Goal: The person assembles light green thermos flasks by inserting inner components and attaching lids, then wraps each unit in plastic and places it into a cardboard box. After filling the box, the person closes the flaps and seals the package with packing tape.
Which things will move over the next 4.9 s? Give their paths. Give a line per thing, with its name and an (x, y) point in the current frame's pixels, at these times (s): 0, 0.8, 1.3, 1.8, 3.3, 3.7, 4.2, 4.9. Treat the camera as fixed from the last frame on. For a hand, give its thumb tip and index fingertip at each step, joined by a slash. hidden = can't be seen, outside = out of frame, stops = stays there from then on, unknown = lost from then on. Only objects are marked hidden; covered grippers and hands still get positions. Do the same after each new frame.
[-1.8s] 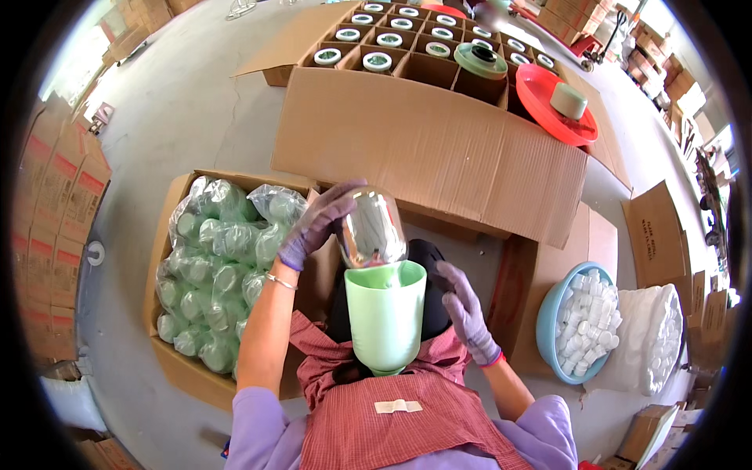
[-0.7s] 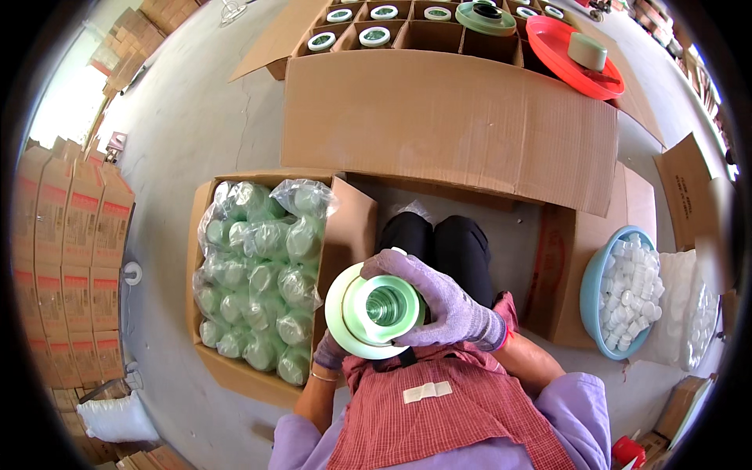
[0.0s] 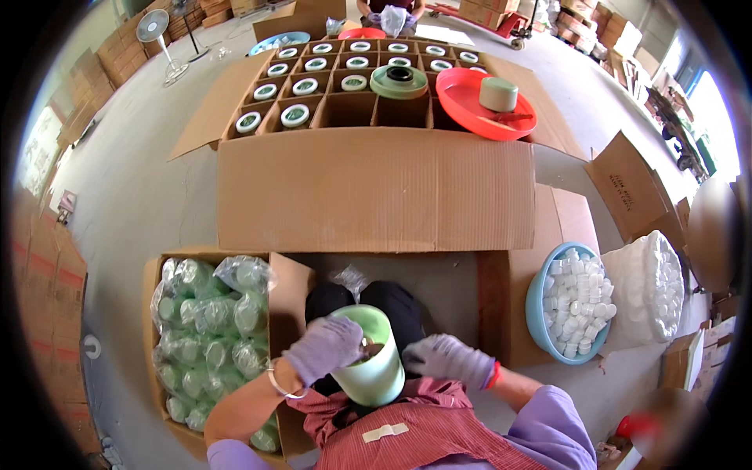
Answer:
light green thermos shell: (367, 358) (366, 363) (366, 363) (377, 375) (395, 384) (382, 344) (364, 327) (326, 331)
green base cap with black center: (398, 80) (344, 97) (373, 266) (369, 341) (437, 359) (438, 334) (406, 313) (351, 313)
red-handled pliers: (512, 117) (512, 117) (512, 117) (512, 117) (512, 117) (512, 117) (512, 117) (497, 121)
left hand: (371, 351)/(346, 340) (323, 270)/(312, 244) (379, 324)/(377, 267) (369, 379)/(372, 334) (366, 374)/(376, 369) (353, 334)/(362, 317) (325, 310)/(327, 305) (271, 330)/(273, 322)
right hand: (407, 363)/(411, 357) (358, 110)/(342, 85) (373, 276)/(359, 280) (366, 326)/(357, 307) (448, 375)/(435, 345) (452, 314)/(441, 274) (396, 308)/(387, 272) (499, 121)/(494, 115)

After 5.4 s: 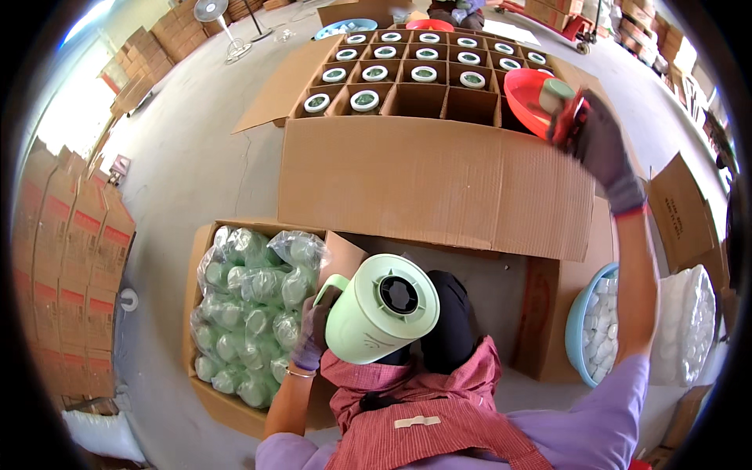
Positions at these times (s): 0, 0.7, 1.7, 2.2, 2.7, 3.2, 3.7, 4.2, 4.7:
light green thermos shell: (374, 313) (409, 353) (428, 354) (371, 296) (394, 295) (396, 296) (387, 292) (358, 260) (357, 246)
green base cap with black center: (397, 295) (443, 337) (451, 331) hidden hidden hidden hidden hidden hidden
red-handled pliers: (570, 121) (461, 358) (581, 124) (581, 131) stops
white stopper: hidden hidden hidden (594, 302) (518, 333) (478, 327) (472, 324) (447, 269) (428, 226)
light green cup lid: (556, 95) (556, 95) (556, 95) (556, 95) (556, 95) (556, 95) (556, 95) (563, 95) (460, 182)
left hand: (345, 306)/(345, 294) (397, 334)/(409, 322) (393, 354)/(408, 319) (352, 331)/(360, 320) (384, 341)/(384, 332) (374, 347)/(385, 339) (372, 338)/(388, 337) (342, 309)/(355, 301) (344, 297)/(354, 286)
right hand: (575, 100)/(561, 106) (465, 351)/(455, 347) (585, 119)/(578, 112) (588, 309)/(598, 296) (505, 354)/(525, 308) (427, 368)/(465, 296) (446, 329)/(461, 289) (554, 100)/(568, 80) (476, 219)/(474, 144)

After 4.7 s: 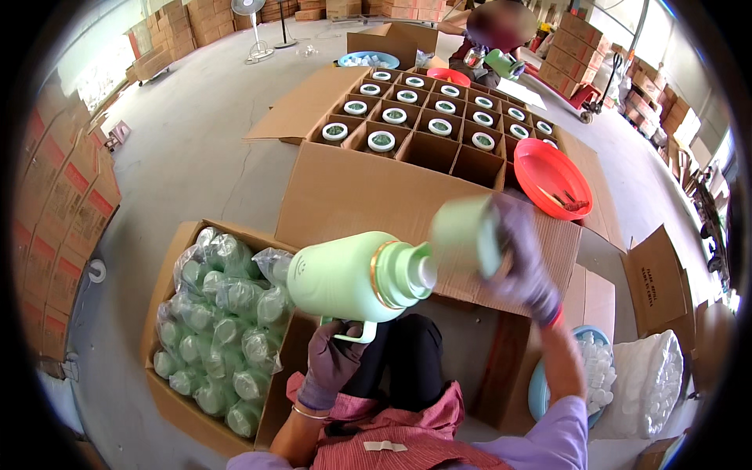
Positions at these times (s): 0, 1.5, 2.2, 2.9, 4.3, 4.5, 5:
light green thermos shell: (350, 277) (386, 389) (385, 396) (385, 396) (300, 362) (247, 280) (304, 295)
light green cup lid: (465, 237) (395, 347) (388, 355) (388, 355) (235, 347) (197, 312) hidden
clear plastic bag: hidden (242, 247) (226, 224) (296, 240) (305, 366) (246, 285) (308, 289)
left hand: (333, 324)/(344, 315) (226, 239)/(230, 234) (180, 217)/(194, 208) (287, 269)/(275, 250) (278, 391)/(283, 378) (262, 317)/(261, 310) (288, 274)/(289, 277)
right hand: (475, 274)/(490, 207) (382, 318)/(372, 301) (372, 308)/(364, 282) (308, 221)/(311, 233) (350, 370)/(342, 357) (320, 334)/(314, 323) (349, 340)/(341, 328)

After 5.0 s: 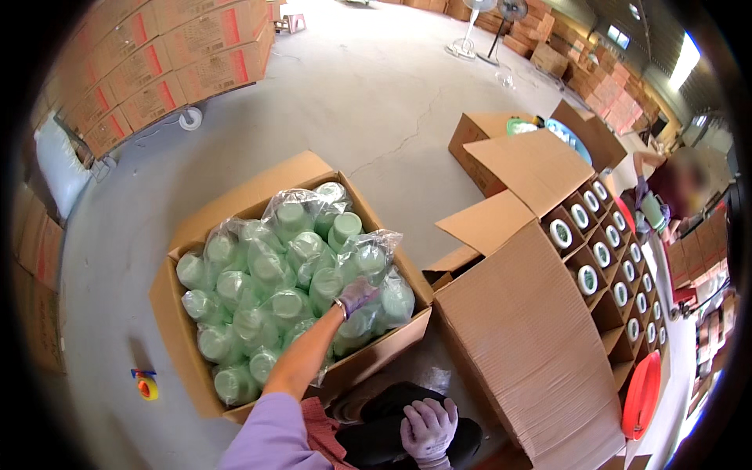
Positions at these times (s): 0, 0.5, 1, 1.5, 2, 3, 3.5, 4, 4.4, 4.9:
light green thermos shell: (341, 242) (334, 247) (390, 253) outside outside outside (460, 436) (439, 430) (433, 431) (438, 440)
light green cup lid: (347, 226) (338, 230) (382, 189) (424, 469) (656, 377) (650, 380) stops
small knife with cream handle: hidden hidden hidden (637, 413) (637, 413) (632, 421) outside outside outside outside
left hand: (371, 288)/(369, 290) (349, 255)/(346, 262) (329, 253)/(331, 225) (477, 425)/(488, 422) (444, 469)/(461, 439) outside/(511, 448) outside/(474, 467) outside (408, 469)/(429, 461) outside/(422, 464)
right hand: (407, 420)/(410, 408) (408, 432)/(410, 424) (437, 424)/(469, 402) outside (656, 375)/(671, 371) (638, 423)/(641, 409) outside outside outside outside

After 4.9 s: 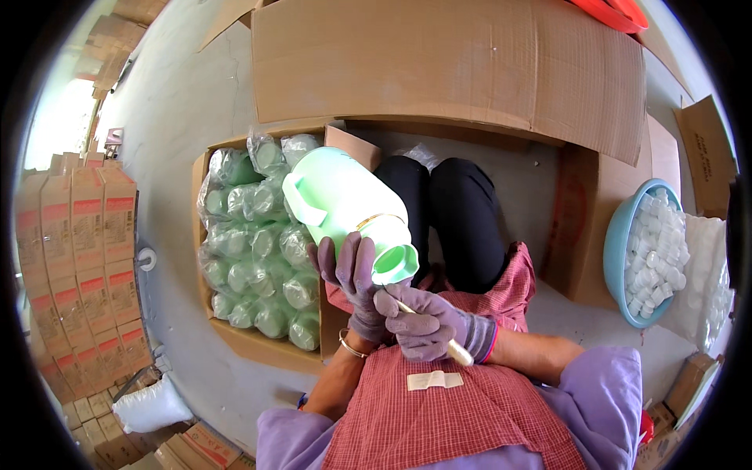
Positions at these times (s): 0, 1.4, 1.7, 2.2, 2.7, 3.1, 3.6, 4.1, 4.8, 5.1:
light green thermos shell: (347, 204) (367, 168) (441, 215) (424, 245) (433, 254) (435, 252) (428, 263) (427, 253) stops
small knife with cream handle: (437, 336) hidden outside stops
green base cap with black center: hidden (434, 123) (449, 152) (409, 202) (425, 209) (421, 207) (355, 126) outside stops
silver glass liner: outside outside outside outside outside outside outside outside outside (363, 100)
left hand: (398, 257)/(371, 241) (327, 230)/(282, 216) (389, 273)/(389, 249) (333, 198)/(351, 183) (372, 184)/(386, 180) (353, 235)/(368, 188) (357, 185)/(372, 138) (445, 211)/(453, 174) (275, 72)/(313, 47) (297, 92)/(344, 62)
right hand: (402, 298)/(396, 311) outside (466, 191)/(462, 167) (477, 194)/(475, 168) (455, 234)/(448, 214) (463, 221)/(460, 175) (405, 150)/(388, 106) outside outside (402, 203)/(388, 113)

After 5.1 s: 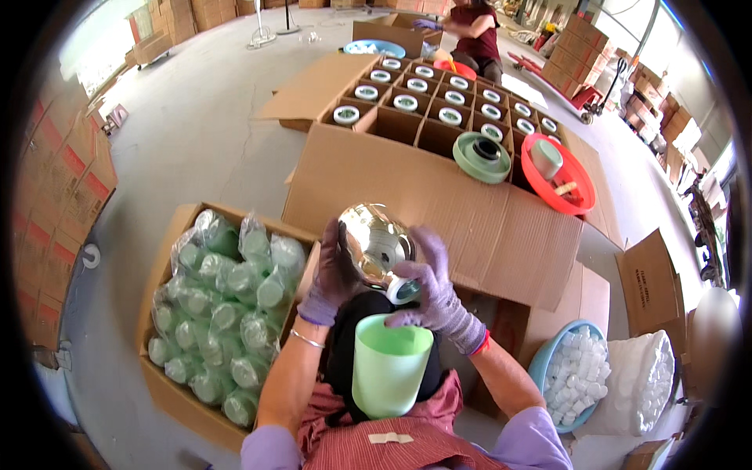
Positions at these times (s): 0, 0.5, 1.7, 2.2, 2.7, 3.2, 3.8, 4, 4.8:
light green thermos shell: (390, 365) (350, 380) (334, 360) (330, 360) (324, 352) (323, 354) (327, 347) (326, 348) (330, 342)
silver glass liner: (376, 247) (307, 338) (349, 352) (340, 356) (352, 332) (339, 334) (333, 322) (334, 323) (360, 314)
left hand: (332, 220)/(370, 212) (307, 359)/(306, 323) (334, 383)/(329, 355) (322, 381)/(317, 355) (320, 388)/(320, 365) (319, 388)/(322, 367) (328, 385)/(329, 361) (327, 384)/(326, 361) (323, 372)/(313, 348)
right hand: (390, 326)/(397, 266) (415, 412)/(411, 382) (368, 388)/(373, 320) (377, 379)/(377, 325) (368, 337)/(368, 309) (359, 326)/(350, 308) (358, 358)/(368, 281) (368, 358)/(373, 279) (374, 312)/(367, 294)

